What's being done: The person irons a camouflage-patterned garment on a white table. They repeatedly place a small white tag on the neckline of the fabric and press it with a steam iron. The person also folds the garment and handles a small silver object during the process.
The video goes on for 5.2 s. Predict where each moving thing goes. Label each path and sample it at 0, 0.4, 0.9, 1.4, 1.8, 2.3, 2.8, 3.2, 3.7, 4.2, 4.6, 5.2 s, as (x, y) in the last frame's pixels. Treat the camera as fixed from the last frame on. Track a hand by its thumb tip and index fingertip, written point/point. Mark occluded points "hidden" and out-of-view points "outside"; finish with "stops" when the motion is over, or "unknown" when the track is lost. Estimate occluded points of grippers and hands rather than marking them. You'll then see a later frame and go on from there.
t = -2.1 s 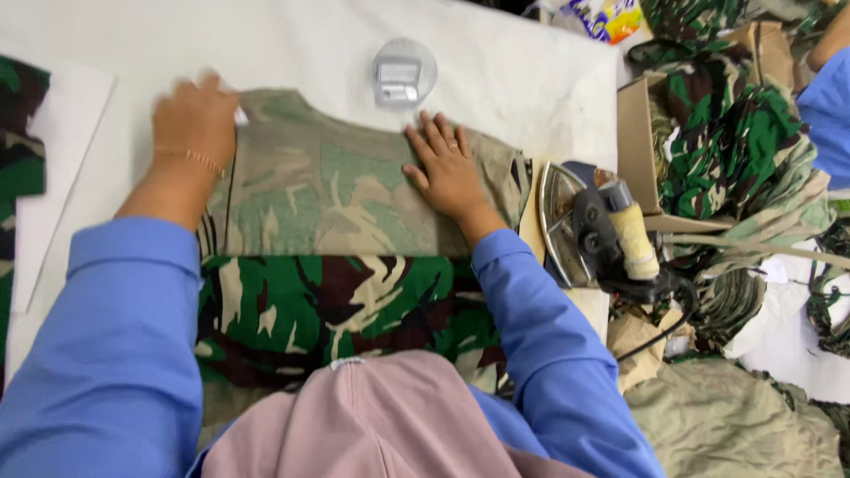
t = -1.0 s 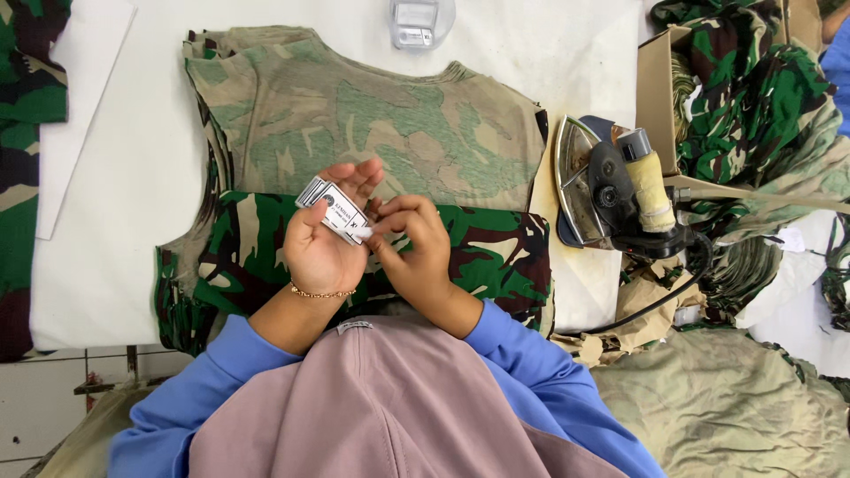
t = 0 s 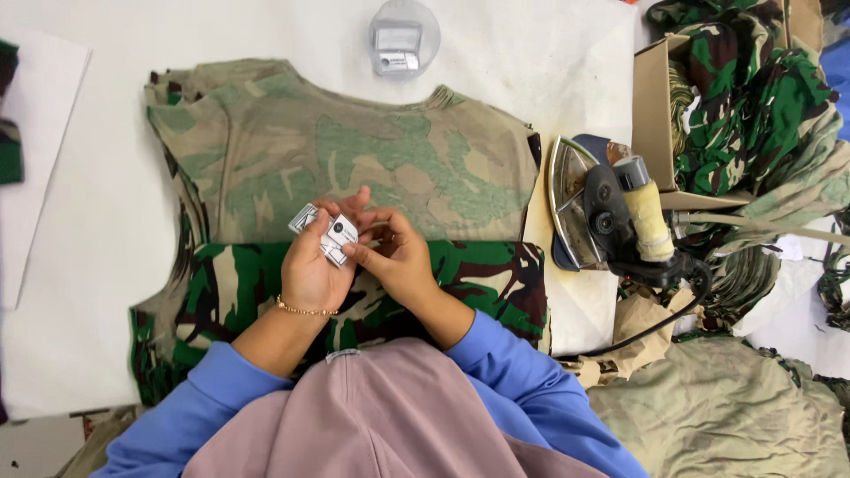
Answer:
steam iron: (611, 212) (611, 212) (611, 212) (611, 212) (610, 207) (406, 159) (587, 207) (618, 209) stops
stack of white tags: (319, 230) (306, 112) (344, 151) (328, 145) (91, 228) (104, 299) (215, 379) (322, 364) (356, 353) (367, 318) (204, 289) (234, 85)
white size tag: (341, 231) (375, 155) (373, 148) (374, 144) (374, 144) (374, 144) (374, 144) (374, 144) (374, 144) (374, 144) (374, 144) hidden
camouflage shirt: (372, 292) (372, 292) (372, 292) (372, 292) (372, 292) (372, 292) (372, 292) (372, 292) (362, 276) (362, 269) (364, 256) (362, 172)
left hand: (321, 207)/(333, 207) (333, 119)/(333, 116) (357, 161)/(355, 132) (346, 156)/(341, 125) (138, 214)/(117, 194) (138, 275)/(136, 268) (246, 360)/(251, 353) (305, 367)/(321, 352) (377, 362)/(366, 340) (364, 324)/(355, 318) (222, 291)/(231, 279) (255, 106)/(238, 90)
right hand: (344, 246)/(357, 222) (379, 149)/(382, 143) (387, 162)/(391, 137) (428, 152)/(436, 129) (603, 191)/(626, 180) (371, 144)/(410, 126) (576, 157)/(606, 151) (536, 237)/(562, 208) (424, 311)/(427, 315) (427, 333)/(432, 312) (518, 256)/(492, 244) (469, 115)/(474, 118)

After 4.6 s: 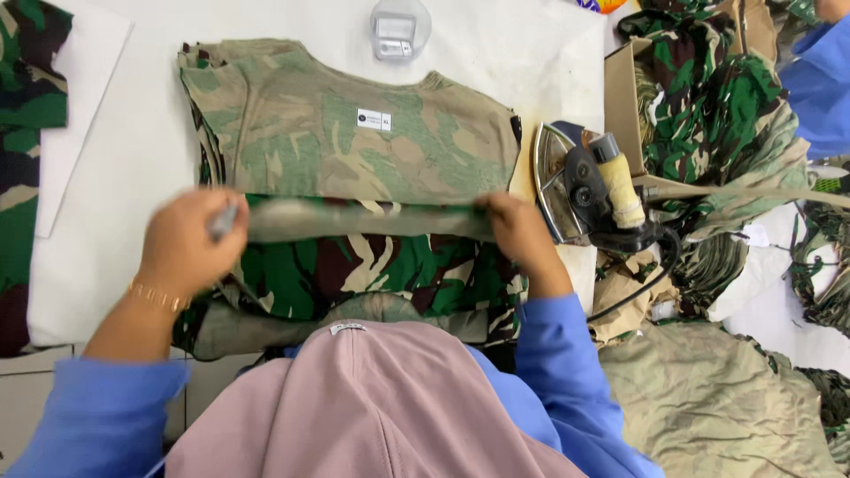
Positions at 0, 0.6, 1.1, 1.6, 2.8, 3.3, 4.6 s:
stack of white tags: (223, 220) (257, 62) (261, 63) (269, 73) (295, 102) (350, 100) (343, 147)
camouflage shirt: (361, 219) (361, 151) (360, 150) (360, 152) (361, 148) (368, 143) (360, 136)
left hand: (238, 224)/(246, 215) (273, 81)/(259, 66) (273, 75)/(262, 70) (266, 82)/(264, 63) (288, 102)/(287, 93) (346, 119)/(348, 103) (334, 132)/(344, 122)
right hand: (497, 215)/(474, 204) (457, 100)/(461, 104) (439, 104)/(445, 98) (447, 94)/(456, 95) (446, 129)/(443, 120) (402, 123)/(408, 110) (399, 146)/(389, 122)

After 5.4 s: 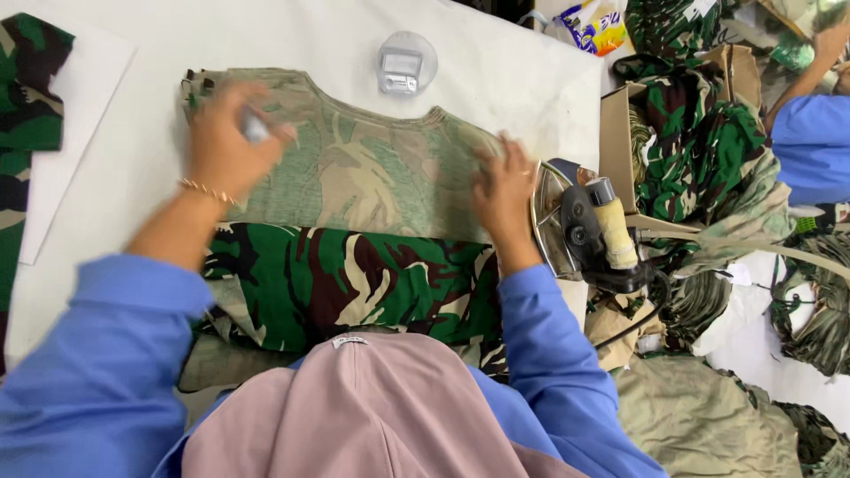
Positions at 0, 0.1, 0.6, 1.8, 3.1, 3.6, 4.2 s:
steam iron: (590, 226) (590, 226) (590, 226) (590, 226) (580, 215) (404, 158) (569, 211)
stack of white tags: (254, 126) (309, 187) (355, 266) (352, 153) (182, 185) (197, 239) (212, 294)
left hand: (287, 136)/(272, 106) (319, 176)/(340, 158) (357, 230)/(381, 232) (359, 166)/(358, 142) (213, 185)/(205, 166) (230, 226)/(226, 210) (236, 282)/(239, 272)
right hand: (471, 177)/(473, 151) (427, 195)/(426, 180) (360, 274)/(356, 253) (392, 173)/(395, 150) (573, 200)/(592, 187) (369, 116)/(399, 107) (561, 158)/(592, 166)

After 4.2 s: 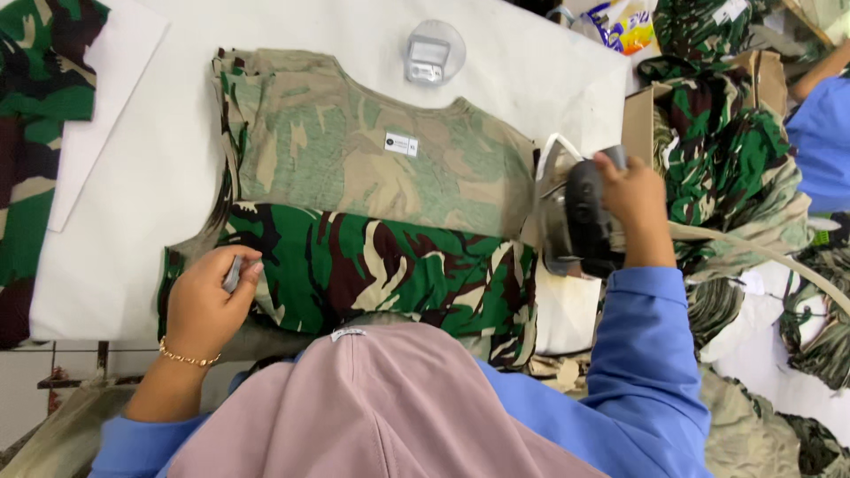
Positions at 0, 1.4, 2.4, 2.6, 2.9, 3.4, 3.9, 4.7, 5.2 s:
stack of white tags: (232, 274) (260, 258) (242, 198) (258, 188) (288, 219) (390, 276) (286, 132) (292, 64) (345, 187)
camouflage shirt: (379, 270) (379, 270) (381, 256) (370, 245) (375, 256) (380, 249) (386, 171) (379, 157) (379, 147)
left hand: (257, 263)/(259, 253) (285, 274)/(281, 257) (265, 230)/(245, 202) (268, 224)/(250, 190) (279, 234)/(285, 209) (382, 283)/(378, 270) (291, 151)/(279, 144) (301, 71)/(290, 73) (333, 158)/(342, 161)
right hand: (584, 158)/(614, 168) (499, 286)/(493, 257) (515, 274)/(523, 256) (491, 254)/(499, 234) (471, 291)/(480, 265) (466, 283)/(479, 266) (490, 172)/(491, 159) (486, 137)/(496, 135) (421, 182)/(406, 158)

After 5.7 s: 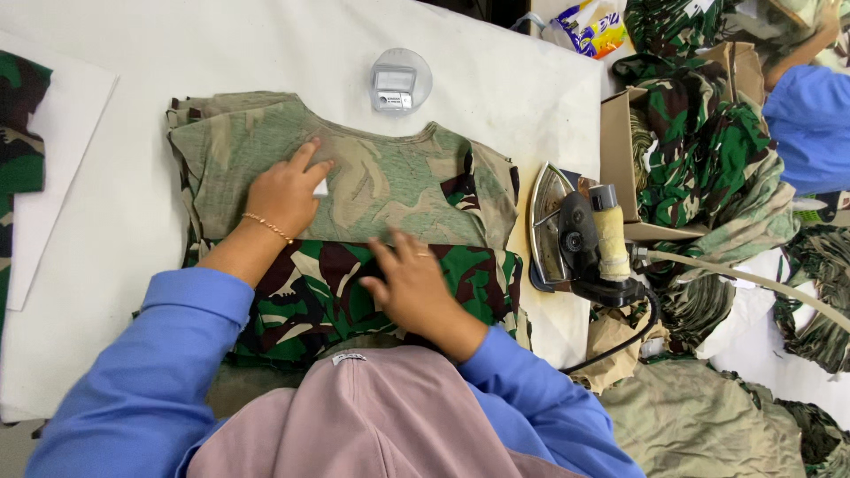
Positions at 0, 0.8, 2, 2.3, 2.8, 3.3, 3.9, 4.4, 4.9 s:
stack of white tags: (320, 187) (323, 239) (338, 289) (331, 293) (314, 270) (318, 272) (306, 228) (341, 201) (343, 200)
white size tag: hidden hidden hidden hidden (368, 264) (374, 253) (383, 208) (369, 173) (369, 173)
left hand: (313, 192)/(326, 170) (321, 222)/(346, 205) (327, 261)/(365, 230) (312, 277)/(348, 236) (340, 257)/(346, 245) (365, 268)/(360, 261) (330, 227)/(331, 227) (345, 205)/(342, 199) (349, 206)/(346, 196)
right hand: (369, 271)/(374, 230) (345, 255)/(353, 224) (346, 299)/(355, 276) (347, 300)/(354, 289) (374, 264)/(377, 259) (378, 261)/(378, 258) (383, 210)/(392, 200) (381, 188)/(383, 167) (380, 185)/(384, 166)

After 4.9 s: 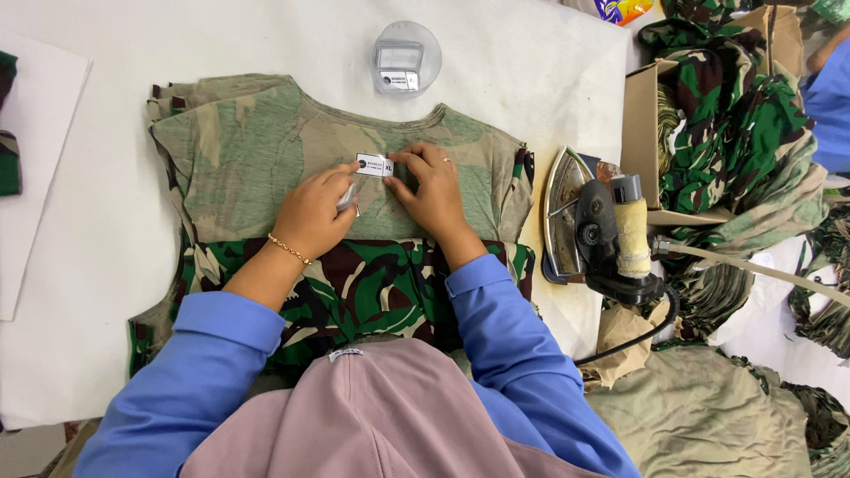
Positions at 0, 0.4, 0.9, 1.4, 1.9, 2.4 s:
steam iron: (602, 223) (602, 223) (581, 234) (389, 181) (591, 242) (610, 285)
stack of white tags: (347, 198) (331, 200) (193, 287) (243, 311) (197, 365) (257, 304)
left hand: (353, 204)/(350, 193) (334, 200)/(335, 197) (213, 274)/(206, 273) (254, 310)/(251, 293) (190, 361)/(197, 348) (271, 313)/(249, 311)
right hand: (386, 180)/(390, 160) (431, 171)/(436, 154) (582, 210)/(605, 209) (359, 163)/(387, 131) (581, 195)/(612, 191) (406, 310)/(409, 286)

